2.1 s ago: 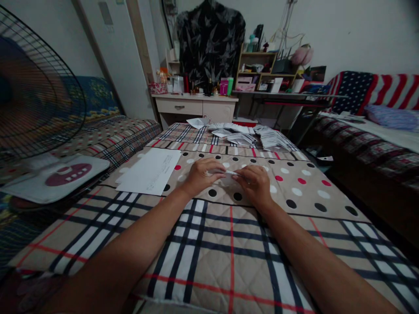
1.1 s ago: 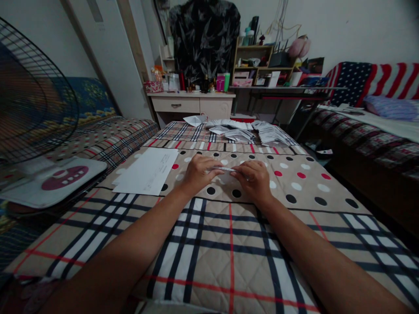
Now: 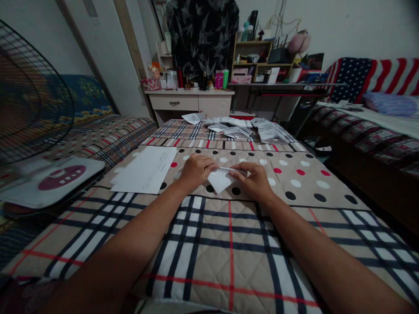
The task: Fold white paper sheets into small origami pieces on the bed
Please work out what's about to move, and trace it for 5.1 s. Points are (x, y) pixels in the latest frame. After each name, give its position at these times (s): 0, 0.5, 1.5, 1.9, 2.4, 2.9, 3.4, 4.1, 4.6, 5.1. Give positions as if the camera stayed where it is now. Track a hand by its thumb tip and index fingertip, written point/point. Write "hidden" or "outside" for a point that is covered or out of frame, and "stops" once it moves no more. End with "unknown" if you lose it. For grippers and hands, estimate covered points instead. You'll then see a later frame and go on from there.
folded white paper: (220, 179) (218, 178) (219, 169) (222, 181) (211, 178) (228, 159) (227, 165) (228, 167) (227, 168) (232, 165)
left hand: (219, 165)/(217, 169) (214, 162)/(203, 171) (217, 160)/(214, 162) (226, 167)/(221, 171) (205, 153)/(202, 161) (228, 163)/(226, 156) (228, 164)/(228, 174) (228, 170)/(230, 174) (227, 177)/(229, 178) (219, 170)/(228, 162)
right hand: (229, 171)/(229, 172) (232, 173)/(232, 177) (232, 170)/(232, 175) (223, 175)/(228, 184) (220, 185)/(227, 189) (232, 171)/(234, 174) (225, 175)/(229, 178) (226, 172)/(232, 180) (226, 172)/(233, 179) (235, 171)/(238, 176)

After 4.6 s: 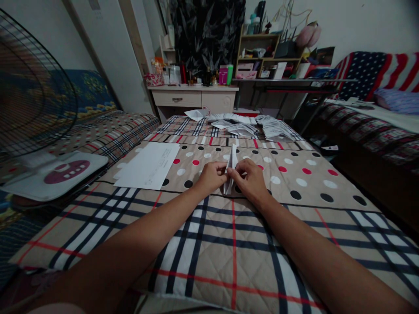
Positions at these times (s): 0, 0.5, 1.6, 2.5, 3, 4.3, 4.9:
folded white paper: (231, 166) (236, 163) (233, 168) (228, 151) (229, 155) (230, 161) (231, 156)
left hand: (231, 174)/(232, 176) (222, 167)/(231, 159) (218, 173)/(230, 169) (232, 153)/(226, 151) (225, 153)/(225, 145) (231, 158)/(228, 144) (232, 160)/(230, 159)
right hand: (230, 169)/(237, 177) (239, 168)/(242, 173) (240, 167)/(244, 173) (232, 149)/(234, 158) (232, 150)/(233, 150) (232, 151)/(235, 162) (236, 149)/(236, 156)

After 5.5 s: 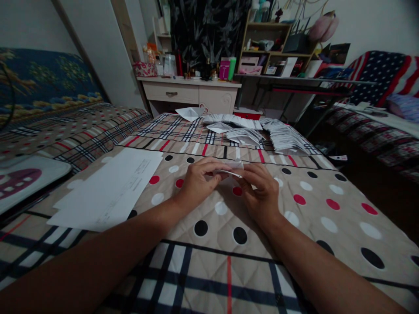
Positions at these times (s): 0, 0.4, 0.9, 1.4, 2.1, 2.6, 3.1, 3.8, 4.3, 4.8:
folded white paper: (230, 169) (232, 167) (225, 175) (220, 183) (231, 178) (230, 182) (230, 186) (234, 193) (230, 172) (232, 172)
left hand: (224, 174)/(231, 170) (221, 171)/(228, 172) (219, 173)/(217, 176) unknown
right hand: (237, 176)/(230, 177) (246, 172)/(244, 166) (233, 176)/(236, 167) (228, 183)/(225, 174) (234, 171)/(234, 174) (235, 171)/(234, 182) (233, 171)/(238, 188) (243, 169)/(241, 186) (239, 173)/(235, 171) (235, 173)/(241, 162)

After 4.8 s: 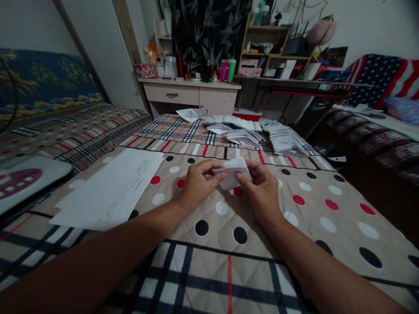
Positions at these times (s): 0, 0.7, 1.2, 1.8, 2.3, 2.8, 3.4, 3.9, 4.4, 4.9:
folded white paper: (232, 173) (231, 192) (239, 190) (238, 184) (238, 187) (233, 175) (231, 180) (229, 185) (227, 193) (226, 195)
left hand: (228, 174)/(225, 168) (232, 175)/(226, 186) (234, 177)/(221, 187) (238, 202)/(232, 208) (236, 182)/(225, 196) (231, 173)/(221, 183) (229, 175)/(225, 167) (226, 181)/(223, 180) (222, 187)/(223, 184) (216, 186)/(222, 194)
right hand: (235, 173)/(241, 163) (235, 173)/(235, 178) (245, 169)/(245, 176) (249, 167)/(247, 174) (244, 169)/(244, 176) (234, 173)/(239, 169) (239, 171)/(239, 169) (231, 179)/(236, 178) (231, 188)/(232, 188) (241, 194)/(230, 197)

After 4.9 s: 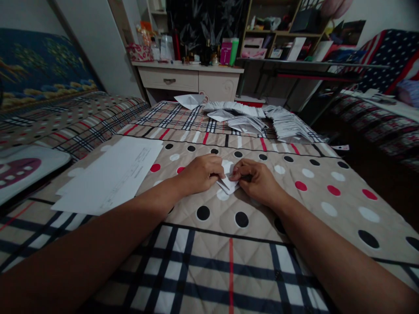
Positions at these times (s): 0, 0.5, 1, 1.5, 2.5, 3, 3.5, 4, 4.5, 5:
folded white paper: (228, 181) (228, 183) (228, 183) (229, 183) (230, 172) (228, 170) (235, 158) (233, 154) (232, 169) (229, 162)
left hand: (218, 173)/(223, 180) (221, 179)/(226, 176) (219, 178)/(223, 184) (220, 179)/(226, 186) (229, 180)/(219, 174) (227, 163)/(220, 162) (233, 165)/(227, 169) (225, 155)/(218, 165) (230, 164)/(221, 175) (218, 153)/(219, 159)
right hand: (242, 181)/(232, 183) (239, 180)/(232, 180) (242, 184)/(232, 189) (240, 183)/(233, 189) (232, 180)/(234, 162) (230, 174)/(240, 188) (234, 165)/(236, 181) (229, 166)/(229, 176) (233, 170)/(241, 144) (236, 164)/(239, 160)

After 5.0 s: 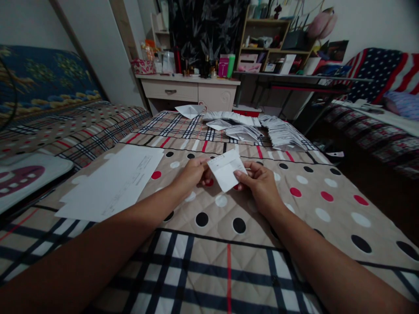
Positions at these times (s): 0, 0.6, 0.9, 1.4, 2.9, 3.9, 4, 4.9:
folded white paper: (227, 169) (225, 181) (225, 184) (224, 187) (218, 192) (222, 181) stops
left hand: (216, 161)/(217, 166) (222, 182)/(222, 173) (223, 182)/(223, 175) (219, 182)/(219, 181) (206, 183)/(212, 191) (223, 181)/(217, 179) (223, 180)/(219, 178) (230, 175)/(225, 178)
right hand: (232, 172)/(235, 168) (231, 177)/(234, 176) (232, 180)/(231, 170) (232, 186)/(229, 180) (233, 195)/(227, 198) (227, 179)/(227, 180) stops

